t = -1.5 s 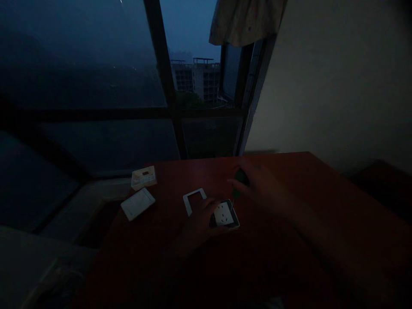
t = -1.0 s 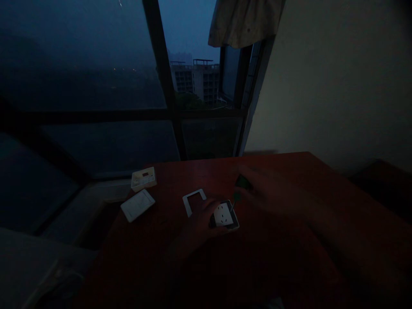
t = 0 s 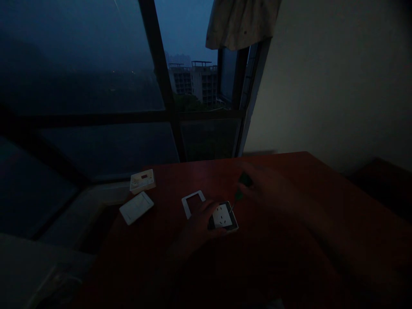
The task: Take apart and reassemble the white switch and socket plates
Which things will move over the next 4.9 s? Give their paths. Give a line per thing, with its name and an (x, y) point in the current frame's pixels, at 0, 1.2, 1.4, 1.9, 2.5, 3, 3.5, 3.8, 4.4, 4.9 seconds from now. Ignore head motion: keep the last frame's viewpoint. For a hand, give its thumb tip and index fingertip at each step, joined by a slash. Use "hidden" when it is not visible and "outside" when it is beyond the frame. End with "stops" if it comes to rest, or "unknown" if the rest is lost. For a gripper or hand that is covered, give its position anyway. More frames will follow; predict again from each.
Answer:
right hand: (240, 183)/(233, 167) (238, 185)/(237, 171) (242, 188)/(235, 175) (239, 194)/(227, 176) (235, 185)/(235, 174) (237, 183)/(237, 175) (238, 191)/(226, 175) (238, 189)/(229, 178) (237, 189)/(231, 175) (235, 185)/(238, 178)

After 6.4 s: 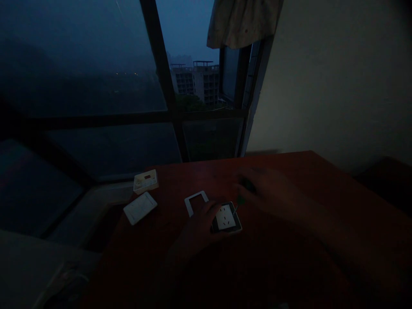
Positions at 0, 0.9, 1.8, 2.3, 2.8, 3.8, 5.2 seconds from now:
green-handled screwdriver: (242, 195) (241, 193) (279, 210) (276, 212) (276, 213) (279, 214) (254, 192)
left hand: (228, 237)/(224, 205) (229, 236)/(224, 205) (232, 222)/(233, 216) (231, 214)/(230, 216) (229, 216)/(235, 216) (217, 202)/(220, 203) (221, 238)/(212, 205)
right hand: (240, 187)/(236, 182) (240, 188)/(237, 181) (286, 201)/(284, 196) (283, 205)/(280, 200) (282, 207)/(279, 201) (286, 206)/(284, 202) (258, 184)/(256, 179)

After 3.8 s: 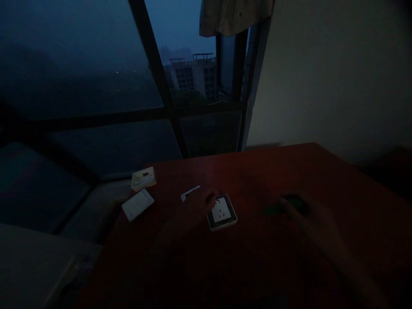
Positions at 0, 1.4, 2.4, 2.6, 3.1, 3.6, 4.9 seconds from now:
green-handled screwdriver: (277, 209) (249, 187) (223, 195) (222, 195) (218, 193) (217, 190) (216, 189)
left hand: (214, 198)/(218, 199) (219, 233)/(210, 201) (225, 232)/(216, 201) stops
right hand: (284, 201)/(282, 196) (252, 179)/(251, 174) (221, 192)/(221, 189) (219, 193)/(219, 190) (211, 182)/(218, 181) (209, 183)/(214, 179) (214, 188)/(215, 179)

